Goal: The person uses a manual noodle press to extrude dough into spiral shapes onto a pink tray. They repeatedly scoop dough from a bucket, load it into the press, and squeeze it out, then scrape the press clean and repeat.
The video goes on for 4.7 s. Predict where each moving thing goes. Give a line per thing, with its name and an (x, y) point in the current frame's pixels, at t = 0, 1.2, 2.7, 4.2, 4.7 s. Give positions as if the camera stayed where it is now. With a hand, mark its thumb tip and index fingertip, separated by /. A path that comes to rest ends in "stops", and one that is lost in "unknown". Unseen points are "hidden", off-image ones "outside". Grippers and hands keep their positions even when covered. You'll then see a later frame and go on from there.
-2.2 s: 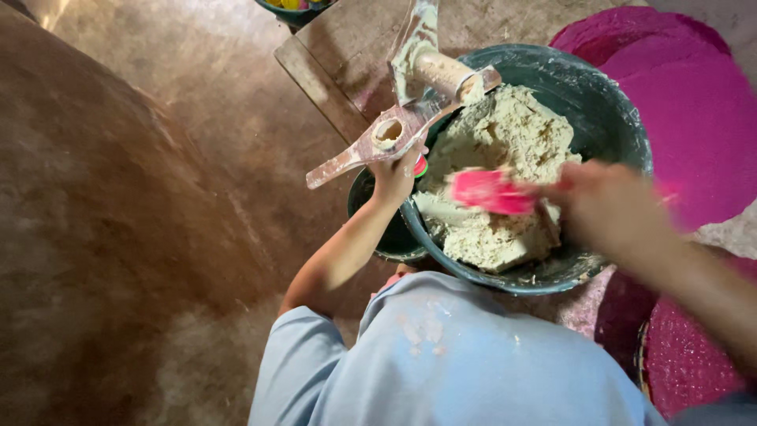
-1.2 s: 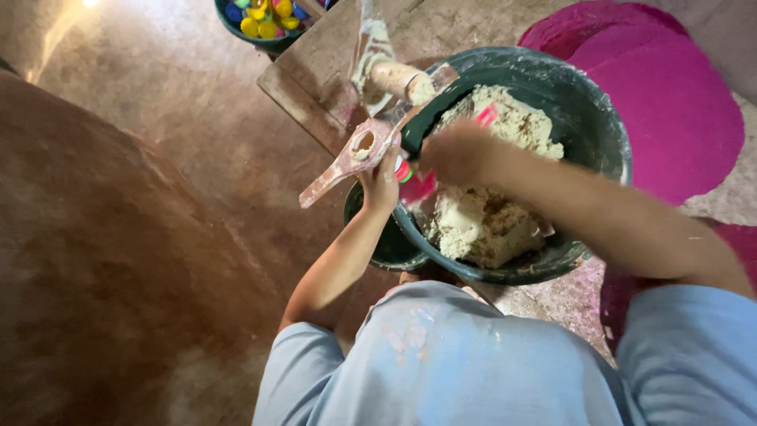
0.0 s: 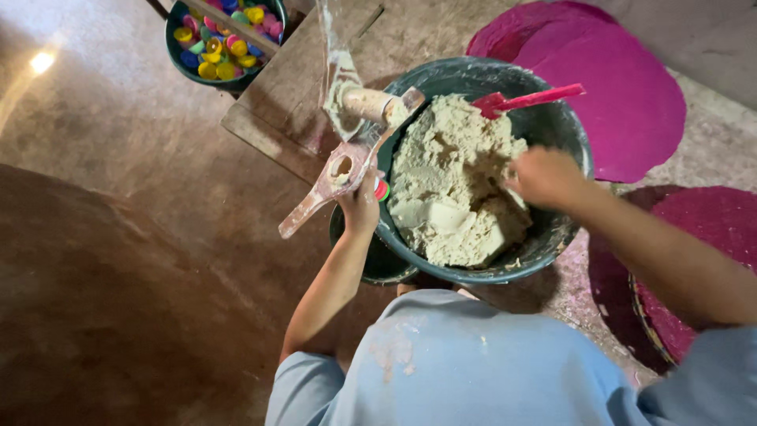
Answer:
wooden noodle press: (351, 144) (361, 133) (449, 110) (434, 173) (416, 111)
flat dough scraper stick: (511, 196) (496, 208) (519, 155) hidden (458, 186)
left hand: (370, 160)/(370, 156) (386, 147)/(369, 130) (451, 137)/(445, 99) (456, 196)/(455, 157) (427, 148)/(419, 93)
right hand: (507, 176)/(518, 170) (527, 202)/(509, 191) (527, 188)/(518, 149) (510, 203)/(497, 189) (488, 204)/(480, 177)

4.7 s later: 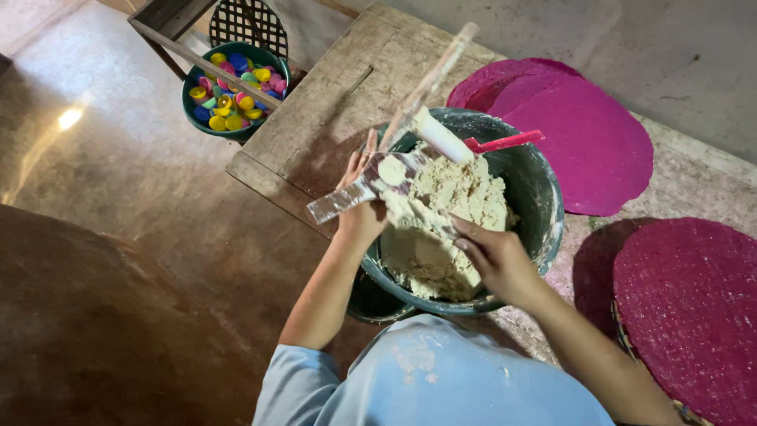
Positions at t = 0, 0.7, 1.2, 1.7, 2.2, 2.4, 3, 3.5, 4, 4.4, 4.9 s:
wooden noodle press: (393, 156) (474, 180) outside outside (752, 414) (756, 336) (523, 297) (608, 290) outside outside (751, 311)
flat dough scraper stick: (433, 221) (460, 270) stops
left hand: (405, 188)/(394, 142) (469, 227)/(467, 220) (755, 409)/(748, 372) outside (739, 290)/outside outside/(750, 185) (466, 257)/(436, 208) (552, 207)/(559, 174) (752, 279)/outside (704, 239)/(730, 226) (676, 215)/(704, 219)
right hand: (462, 237)/(454, 213) (573, 254)/(575, 193) outside outside outside outside (571, 375)/(556, 288) (677, 368)/(608, 309) outside outside outside

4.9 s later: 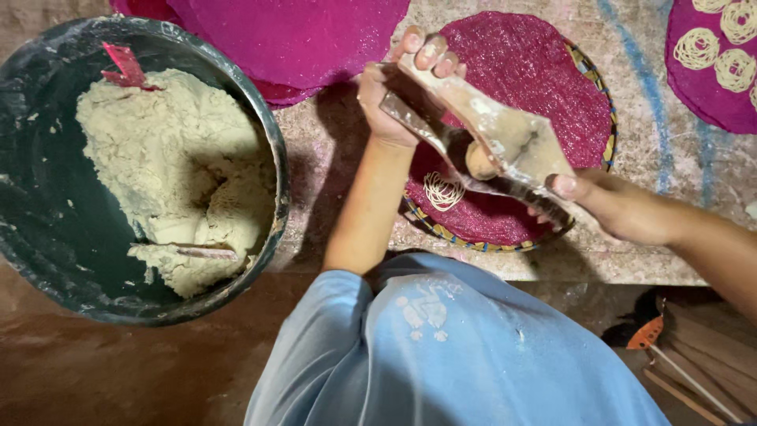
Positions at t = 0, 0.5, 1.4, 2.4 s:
wooden noodle press: (494, 144) (500, 142) (487, 150) (470, 80)
left hand: (376, 69)/(408, 57) (382, 52)/(433, 38) (346, 92)/(406, 34) (337, 6)/(366, 10)
right hand: (561, 183)/(542, 214) (568, 173)/(549, 193) (559, 165)/(532, 179) (530, 104)/(528, 128)

